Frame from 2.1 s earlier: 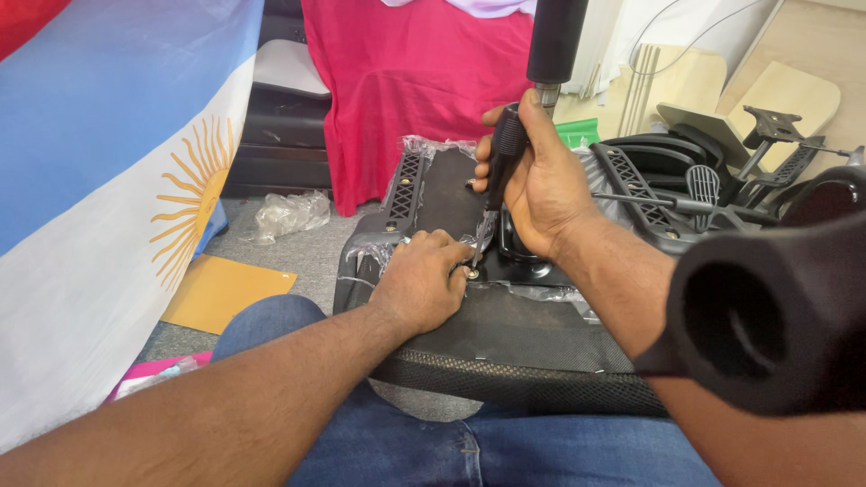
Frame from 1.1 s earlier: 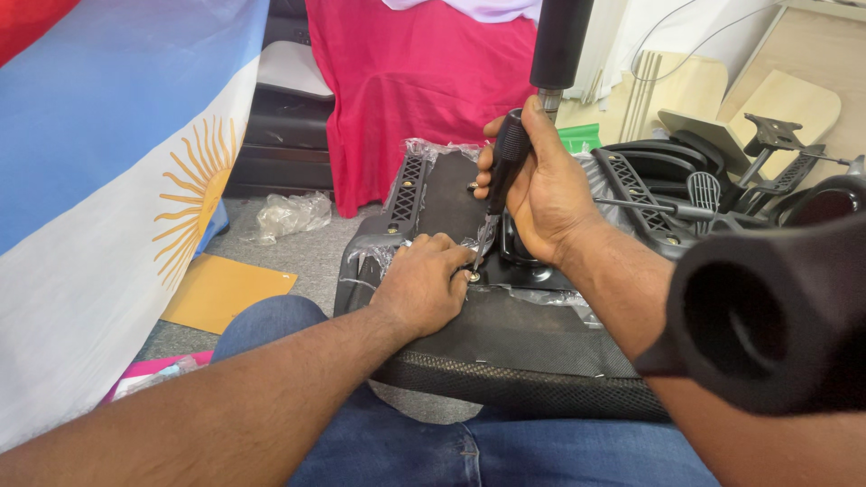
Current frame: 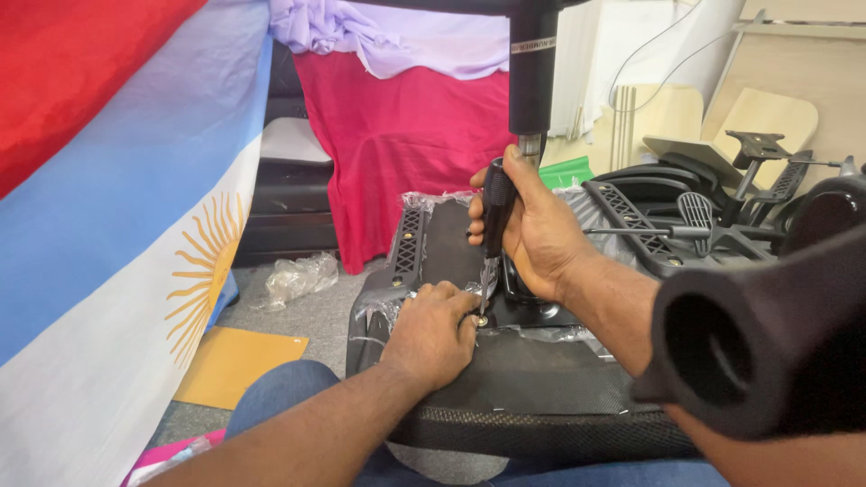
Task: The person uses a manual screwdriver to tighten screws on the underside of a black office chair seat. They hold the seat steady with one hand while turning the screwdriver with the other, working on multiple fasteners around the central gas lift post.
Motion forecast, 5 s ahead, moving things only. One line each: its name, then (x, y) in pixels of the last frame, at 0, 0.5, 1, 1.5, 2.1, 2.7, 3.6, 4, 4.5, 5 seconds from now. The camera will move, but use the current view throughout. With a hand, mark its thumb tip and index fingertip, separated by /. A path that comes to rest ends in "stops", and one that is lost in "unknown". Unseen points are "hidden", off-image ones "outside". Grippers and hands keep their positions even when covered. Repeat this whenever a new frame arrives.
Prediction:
left hand: (472, 319)/(477, 303) (477, 321)/(479, 304) (477, 320)/(480, 302) (476, 327)/(479, 308) (485, 321)/(479, 308) (482, 327)/(482, 311) (487, 331)/(481, 319) (481, 334)/(481, 317) (488, 333)/(484, 317) (496, 335)/(490, 315)
right hand: (516, 148)/(479, 183) (516, 150)/(481, 186) (516, 142)/(481, 181) (512, 145)/(477, 185) (507, 144)/(473, 183) (504, 142)/(479, 165) (508, 139)/(480, 177) (504, 153)/(483, 176) (515, 147)/(480, 178) (527, 139)/(498, 165)

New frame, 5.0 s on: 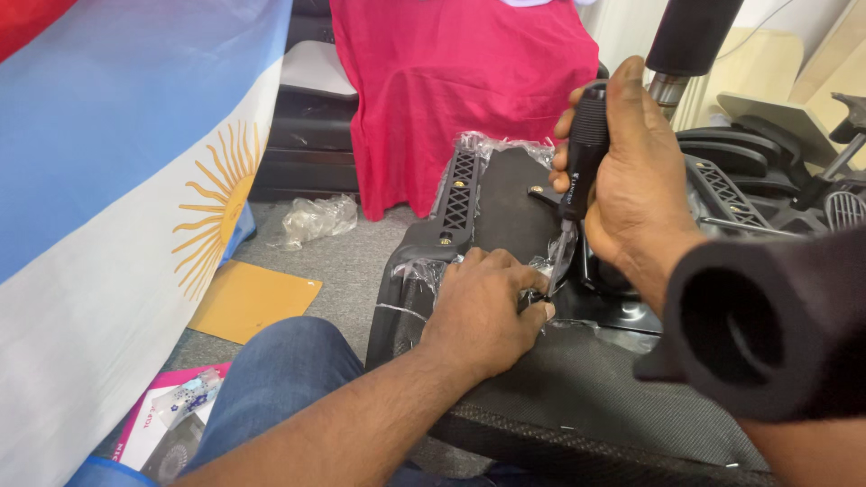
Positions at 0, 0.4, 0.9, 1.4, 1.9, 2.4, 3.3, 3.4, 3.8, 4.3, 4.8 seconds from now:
right hand: (640, 63)/(583, 103) (644, 60)/(599, 90) (632, 58)/(573, 93) (626, 76)/(597, 98) (632, 68)/(582, 96) (615, 80)/(574, 104) (654, 74)/(590, 120) (655, 72)/(595, 119) (663, 69)/(603, 110) (684, 66)/(600, 120) (651, 55)/(581, 97)

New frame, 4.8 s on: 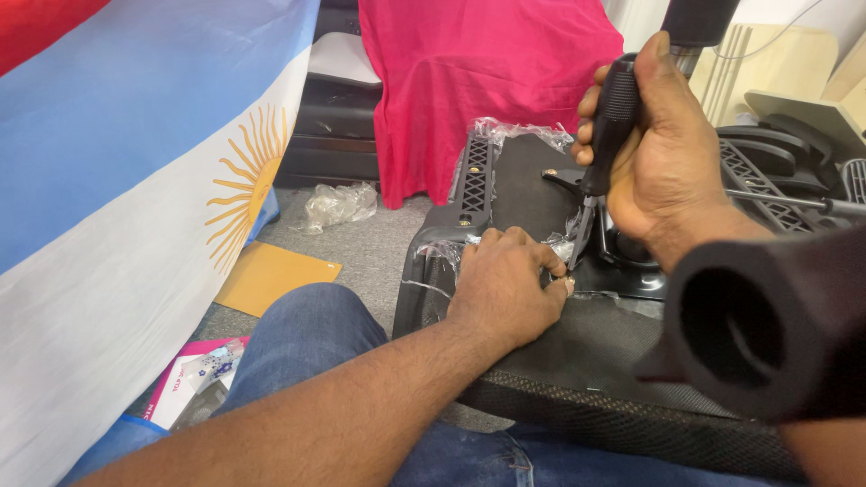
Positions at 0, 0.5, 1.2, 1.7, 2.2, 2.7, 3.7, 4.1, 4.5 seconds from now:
right hand: (679, 39)/(608, 82) (677, 46)/(623, 85) (679, 44)/(634, 79) (672, 39)/(620, 80) (646, 45)/(622, 80) (681, 51)/(629, 77) (681, 34)/(614, 72) (665, 48)/(628, 67) (688, 39)/(616, 73)

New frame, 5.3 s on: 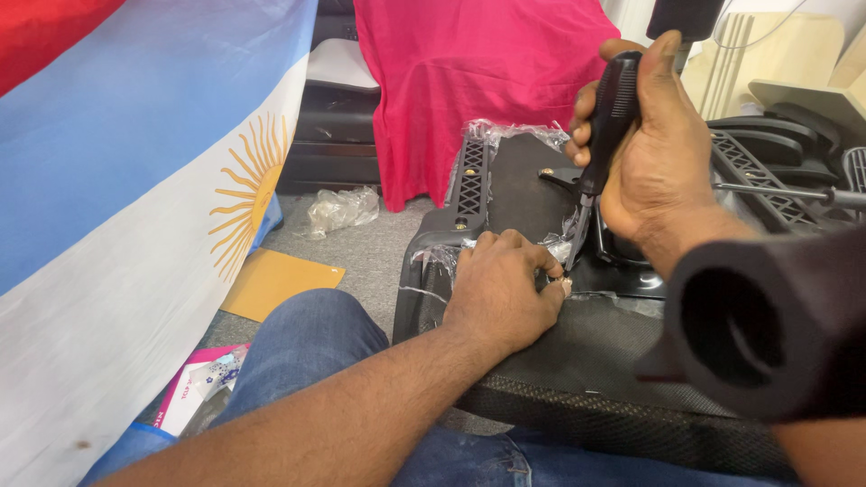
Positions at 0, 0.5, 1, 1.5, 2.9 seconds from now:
right hand: (676, 34)/(609, 70) (670, 34)/(609, 70) (658, 42)/(609, 67) (648, 43)/(620, 67) (687, 35)/(601, 84)

